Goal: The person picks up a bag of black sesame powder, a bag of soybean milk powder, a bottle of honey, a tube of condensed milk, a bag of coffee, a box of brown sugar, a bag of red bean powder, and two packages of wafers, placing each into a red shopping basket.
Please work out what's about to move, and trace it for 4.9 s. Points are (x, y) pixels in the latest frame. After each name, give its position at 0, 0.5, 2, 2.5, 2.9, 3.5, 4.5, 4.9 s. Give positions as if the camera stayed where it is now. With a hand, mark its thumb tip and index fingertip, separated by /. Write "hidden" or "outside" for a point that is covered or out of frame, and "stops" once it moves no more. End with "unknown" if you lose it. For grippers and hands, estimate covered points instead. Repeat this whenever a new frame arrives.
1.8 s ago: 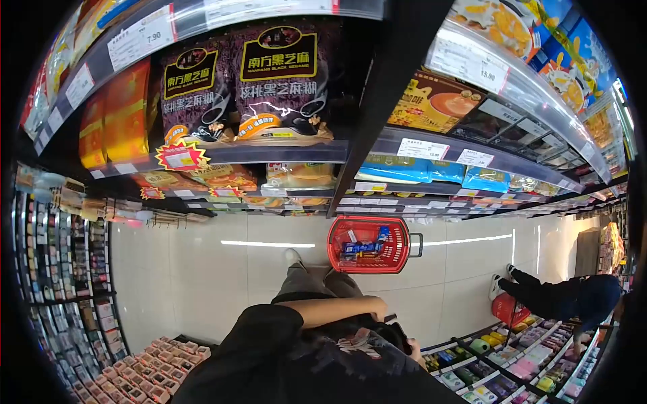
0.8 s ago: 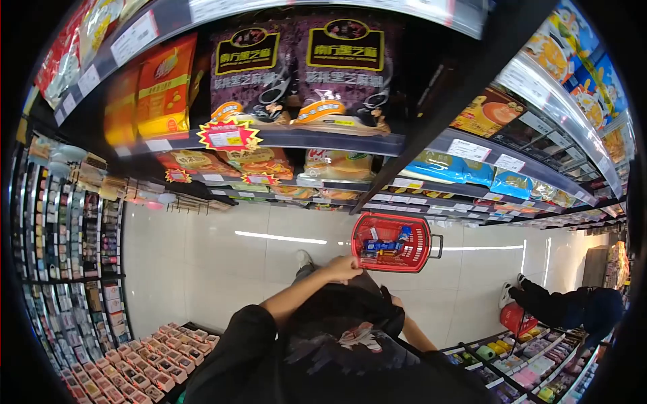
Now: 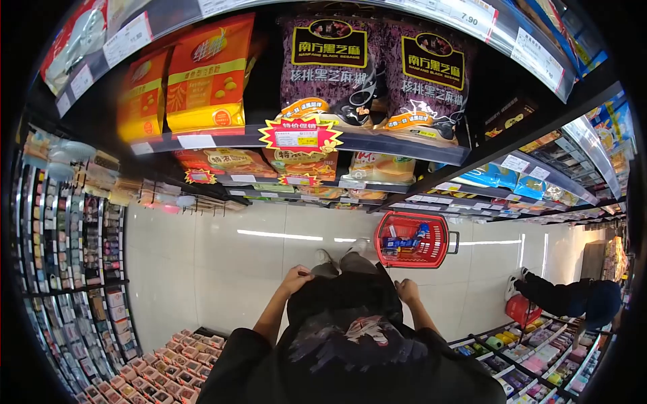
purple bag of black sesame powder: (329, 73) (329, 73) (322, 71) (369, 178) (417, 206) (423, 249) (439, 261) (416, 263)
left hand: (312, 275)/(309, 274) (288, 165)/(263, 132) (292, 70)/(282, 58) (318, 212)/(340, 196) (378, 253)/(377, 218) (447, 305)/(441, 277) (449, 272)/(444, 259) (424, 266)/(421, 257)
right hand: (395, 282)/(403, 285) (418, 181)/(444, 145) (389, 107)/(396, 74) (404, 231)/(411, 178) (451, 266)/(462, 220) (499, 311)/(513, 281) (474, 254)/(470, 245) (446, 257)/(442, 254)

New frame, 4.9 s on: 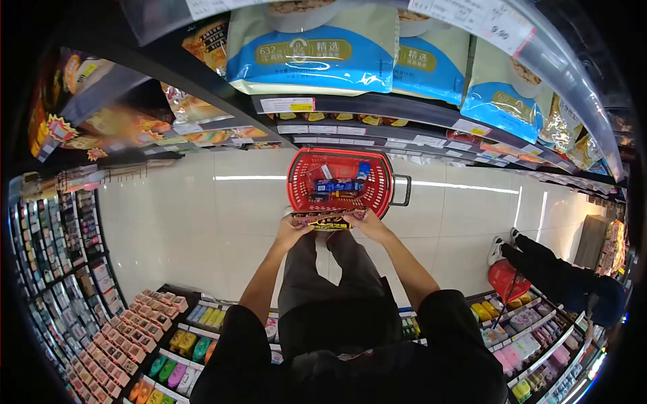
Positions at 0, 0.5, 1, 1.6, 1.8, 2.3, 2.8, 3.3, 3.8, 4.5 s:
purple bag of black sesame powder: (326, 219) (327, 201) (339, 197) stops
left hand: (315, 229)/(314, 215) (314, 206)/(310, 200) (313, 218)/(310, 214) (240, 266)/(242, 263) (205, 270)/(208, 268) (188, 252)/(192, 251) (69, 185)/(71, 178) unknown
right hand: (346, 220)/(343, 214) (338, 201)/(340, 199) (364, 217)/(368, 213) (358, 246)/(358, 249) (314, 237)/(315, 241) (276, 241)/(281, 247) (147, 189)/(155, 176) unknown

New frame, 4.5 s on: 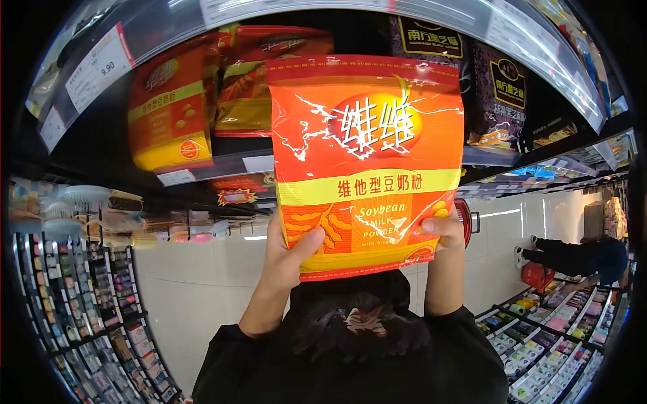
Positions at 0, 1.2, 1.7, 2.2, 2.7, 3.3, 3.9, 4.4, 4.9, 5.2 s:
red and yellow bag of soybean milk powder: (366, 167) (482, 271) (464, 279) (481, 264) (462, 249) (466, 224) stops
honey bottle with yellow cap: (494, 179) (494, 179) (494, 179) (494, 179) (494, 179) hidden hidden (519, 210) (572, 230) (586, 236)
left hand: (320, 237)/(312, 195) (432, 312)/(439, 278) (469, 287)/(458, 277) (474, 263)/(473, 261) (451, 259)/(445, 260) (460, 249)/(456, 249) (496, 214)/(496, 212) (519, 228)/(514, 213) (576, 243)/(571, 219) (590, 255)/(589, 227)
right hand: (426, 228)/(412, 176) (525, 295)/(523, 261) (466, 296)/(469, 282) (492, 256)/(484, 252) (470, 249)/(465, 246) (481, 228)/(479, 225) (496, 181)/(496, 175) (525, 211)/(522, 206) (581, 238)/(582, 203) (581, 258)/(594, 228)

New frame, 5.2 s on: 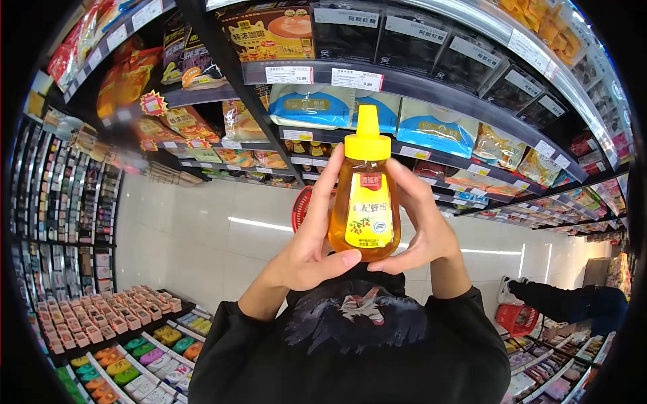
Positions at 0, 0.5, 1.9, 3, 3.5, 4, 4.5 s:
honey bottle with yellow cap: (366, 192) (255, 180) (326, 230) hidden hidden hidden hidden
pink tube of condensed milk: hidden hidden hidden (347, 180) (322, 203) (268, 190) (259, 207)
left hand: (361, 251)/(334, 152) (227, 186)/(272, 167) (323, 237)/(320, 234) (338, 183)/(341, 174) (317, 216)/(321, 203) (222, 237)/(236, 186) (214, 265)/(214, 190)
right hand: (376, 265)/(390, 165) (277, 224)/(301, 145) (325, 234)/(329, 230) (342, 179)/(347, 173) (321, 188)/(322, 184) (223, 270)/(256, 180) (219, 281)/(230, 211)

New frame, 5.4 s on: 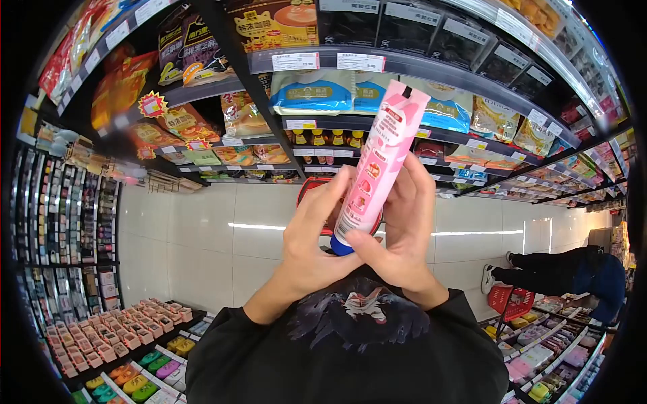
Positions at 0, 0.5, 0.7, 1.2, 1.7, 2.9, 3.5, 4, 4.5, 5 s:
pink tube of condensed milk: (379, 167) (405, 162) (374, 185) (346, 220) (340, 220) (325, 224) (325, 224) hidden hidden hidden
left hand: (372, 242)/(344, 173) (398, 233)/(373, 194) (363, 219)/(360, 205) (333, 224)/(334, 227) (331, 225)/(329, 223) (260, 273)/(262, 273) (227, 263)/(229, 264) (204, 223)/(206, 224) (156, 171)/(157, 167) (140, 146)/(140, 144)
right hand: (354, 236)/(402, 149) (400, 190)/(396, 159) (379, 194)/(385, 176) (356, 220)/(357, 218) (352, 224)/(353, 223) (364, 250)/(366, 253) (308, 243)/(310, 246) (301, 216)/(302, 219) (193, 168)/(200, 158) (156, 141)/(161, 130)

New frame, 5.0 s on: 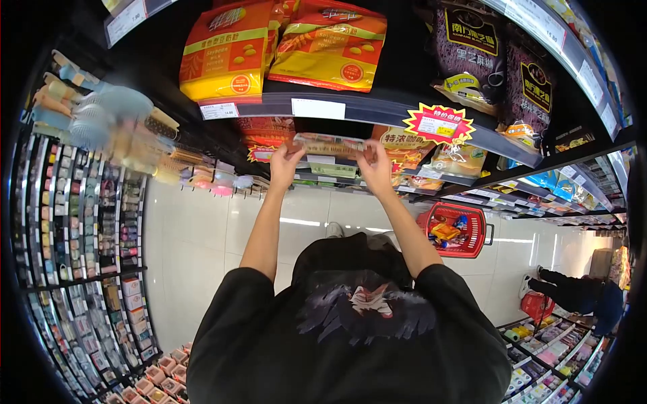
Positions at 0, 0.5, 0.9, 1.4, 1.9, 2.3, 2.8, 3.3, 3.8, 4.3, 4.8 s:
brown-orange bag of coffee: (331, 145) (350, 193) (406, 199) (500, 254) (513, 284) (496, 294) (554, 278) (539, 243) (527, 239) (481, 260) (462, 239)
left hand: (303, 152)/(299, 149) (306, 172)/(303, 172) (366, 208)/(354, 186) (485, 307)/(472, 272) (499, 349)/(488, 311) (472, 335)/(479, 302) (539, 294)/(534, 277) (533, 276)/(522, 259) (518, 252)/(513, 248) (479, 270)/(472, 266) (456, 246)/(451, 245)
right hand: (357, 157)/(367, 141) (360, 203)/(358, 181) (428, 253)/(422, 216) (514, 289)/(507, 257) (508, 321)/(519, 296) (515, 350)/(528, 330) (558, 302)/(559, 282) (536, 291)/(545, 270) (542, 255)/(535, 240) (490, 263)/(484, 262) (471, 243)/(468, 244)

